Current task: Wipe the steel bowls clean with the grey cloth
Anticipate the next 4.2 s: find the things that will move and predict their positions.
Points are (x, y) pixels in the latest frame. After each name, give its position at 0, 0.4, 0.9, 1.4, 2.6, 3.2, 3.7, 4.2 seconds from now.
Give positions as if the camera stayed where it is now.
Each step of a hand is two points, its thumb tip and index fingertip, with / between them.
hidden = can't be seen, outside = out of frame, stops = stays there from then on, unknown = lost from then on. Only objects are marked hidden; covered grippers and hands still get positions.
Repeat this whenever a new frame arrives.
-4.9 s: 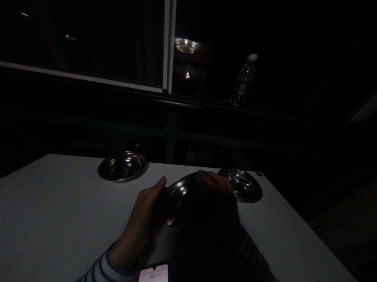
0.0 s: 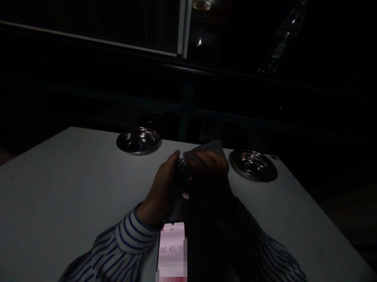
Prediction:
grey cloth: (206, 152) (202, 162) (206, 147) (199, 152) (197, 158) (209, 144) (206, 147) (219, 151)
left hand: (182, 154)/(183, 159) (176, 151)/(181, 169) (178, 151)/(181, 164) (175, 151)/(177, 164) (171, 151)/(181, 169) (181, 152)/(186, 161) (183, 153)/(187, 158) (171, 150)/(178, 152)
right hand: (188, 174)/(187, 159) (183, 190)/(175, 176) (212, 155)/(203, 145) (178, 177)/(175, 160) (181, 185)/(176, 167) (206, 162)/(198, 148) (195, 170)/(186, 154) (220, 165)/(216, 146)

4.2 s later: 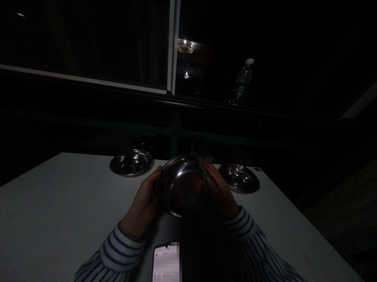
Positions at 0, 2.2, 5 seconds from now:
steel bowl: (183, 186) (175, 187) (170, 206)
grey cloth: (204, 168) (204, 184) (175, 178)
left hand: (164, 170)/(170, 171) (153, 190)/(164, 178) (153, 191)/(165, 194)
right hand: (207, 181)/(201, 165) (183, 207)/(181, 196) (162, 203)/(155, 187)

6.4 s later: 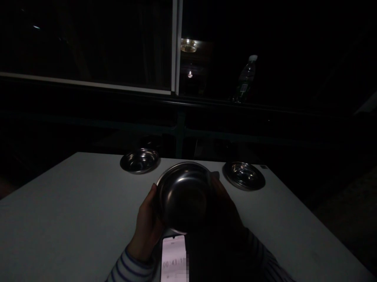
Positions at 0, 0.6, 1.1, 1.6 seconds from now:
steel bowl: (184, 197) (183, 197) (178, 187) (173, 184)
grey cloth: (214, 179) (187, 186) (204, 182) hidden
left hand: (160, 185)/(168, 181) (157, 179)/(167, 196) unknown
right hand: (209, 201)/(210, 180) (166, 222)/(158, 207) (200, 194)/(200, 175) (186, 208)/(183, 202)

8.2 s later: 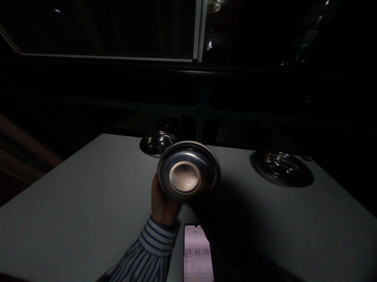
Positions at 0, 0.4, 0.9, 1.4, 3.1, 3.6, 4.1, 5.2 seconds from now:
steel bowl: (188, 172) (189, 172) (190, 174) (189, 176) (190, 177) hidden hidden (192, 183)
grey cloth: hidden hidden hidden hidden hidden (178, 184) (197, 170) (202, 170)
right hand: (196, 222)/(193, 208) (198, 222)/(195, 208) (197, 219)/(194, 204) (197, 219)/(195, 205) (195, 216)/(192, 203) (182, 195)/(170, 183) (193, 182)/(188, 171) (204, 179)/(197, 171)

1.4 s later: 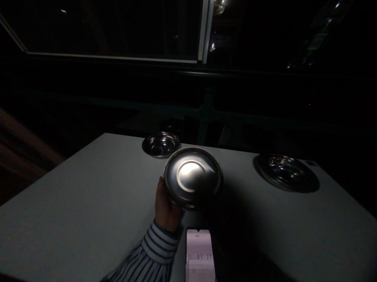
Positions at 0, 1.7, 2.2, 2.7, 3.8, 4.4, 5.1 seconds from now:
steel bowl: (193, 179) (193, 180) hidden hidden (195, 186) (194, 185) (197, 188)
grey cloth: hidden hidden (181, 186) (201, 173) (206, 173) hidden hidden
right hand: (201, 223)/(198, 209) (199, 220)/(196, 206) (185, 198)/(173, 186) (197, 185)/(192, 174) (208, 182)/(201, 174) (215, 183)/(211, 176) (212, 180)/(203, 173)

